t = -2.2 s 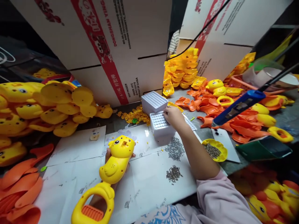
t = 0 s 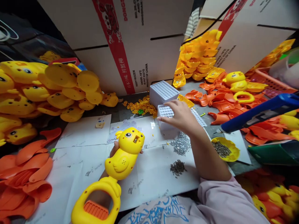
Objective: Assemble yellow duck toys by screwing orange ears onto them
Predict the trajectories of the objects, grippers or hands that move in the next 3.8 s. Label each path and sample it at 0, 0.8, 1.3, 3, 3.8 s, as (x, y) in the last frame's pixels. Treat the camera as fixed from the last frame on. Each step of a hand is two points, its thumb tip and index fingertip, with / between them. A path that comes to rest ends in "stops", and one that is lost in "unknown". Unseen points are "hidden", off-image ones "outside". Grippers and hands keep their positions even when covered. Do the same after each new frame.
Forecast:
yellow duck toy with ring handle: (117, 171) (120, 166) (121, 166) (126, 169) (122, 169)
white plastic battery tray: (168, 112) (169, 111) (185, 95) (159, 90) (163, 91)
left hand: (114, 141)/(137, 143) (120, 139)/(139, 142) (121, 139)/(139, 143) (125, 141)/(141, 145) (120, 140)/(139, 141)
right hand: (157, 119)/(162, 108) (159, 114)/(170, 95) (170, 99)/(182, 88) (158, 92)/(161, 87) (167, 119)/(165, 123)

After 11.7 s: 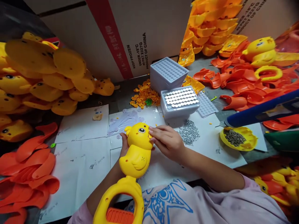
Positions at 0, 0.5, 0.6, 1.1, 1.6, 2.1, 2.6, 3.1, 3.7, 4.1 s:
yellow duck toy with ring handle: (132, 169) (139, 145) (141, 140) (124, 147) (79, 175) (96, 212) (130, 181) (127, 170) (124, 160) (119, 162)
curved orange plastic piece: hidden hidden hidden hidden hidden (76, 138) (163, 123) (165, 122) (156, 118) (155, 119)
right hand: (153, 139)/(146, 132) (168, 168)/(156, 149) (165, 183)/(158, 162) (167, 157)/(157, 147) (167, 154)/(161, 142) (158, 150)/(156, 134) (163, 125)/(161, 115) (162, 124)/(163, 110) (163, 126)/(158, 113) (163, 131)/(159, 115)

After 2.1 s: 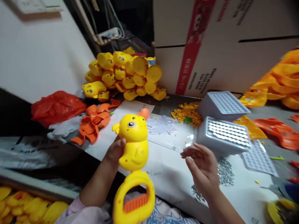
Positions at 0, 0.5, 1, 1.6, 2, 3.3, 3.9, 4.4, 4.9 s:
yellow duck toy with ring handle: (134, 161) (158, 160) (156, 154) (155, 147) (149, 147) (162, 145) (165, 161) (168, 165) (169, 165)
curved orange plastic piece: (144, 114) (201, 141) (203, 141) (197, 133) (197, 133) (187, 127) (200, 144) (198, 144) (195, 145)
curved orange plastic piece: hidden hidden hidden hidden hidden hidden (198, 131) (191, 141) (193, 133)
left hand: (128, 137)/(137, 130) (163, 138)/(177, 148) unknown
right hand: (188, 157)/(193, 144) (203, 141)/(200, 135) (202, 140)/(204, 132) (202, 142)/(199, 131) (201, 145)/(200, 133) (291, 125)/outside (205, 119)/(201, 115) (186, 123)/(183, 123) (190, 118)/(183, 119)

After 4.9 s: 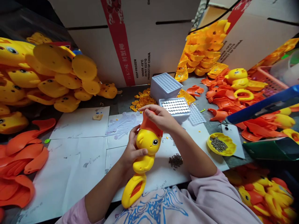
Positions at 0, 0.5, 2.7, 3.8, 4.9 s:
yellow duck toy with ring handle: (143, 165) (143, 167) (151, 157) stops
curved orange plastic piece: (157, 132) (155, 134) (160, 128) (157, 126) (156, 126)
curved orange plastic piece: (151, 123) (156, 118) (147, 125) (143, 125) (142, 124)
blue electric screwdriver: (264, 106) (264, 106) (213, 163) (192, 156) hidden
left hand: (148, 149)/(140, 127) (148, 158)/(144, 130) (152, 150)/(159, 141) (157, 149)/(154, 138) (155, 150)/(153, 139)
right hand: (142, 110)/(139, 113) (145, 123)/(144, 108) (221, 165)/(214, 161) (208, 174)/(200, 150) unknown

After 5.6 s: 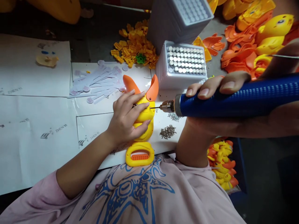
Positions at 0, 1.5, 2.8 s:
yellow duck toy with ring handle: (142, 129) (142, 129) (147, 132)
curved orange plastic piece: (153, 89) (151, 89) (158, 95)
curved orange plastic piece: (131, 85) (132, 87) (139, 90)
blue electric screwdriver: (236, 100) hidden (287, 39)
left hand: (148, 121)/(149, 106) (150, 121)/(152, 109) (140, 96)/(133, 77)

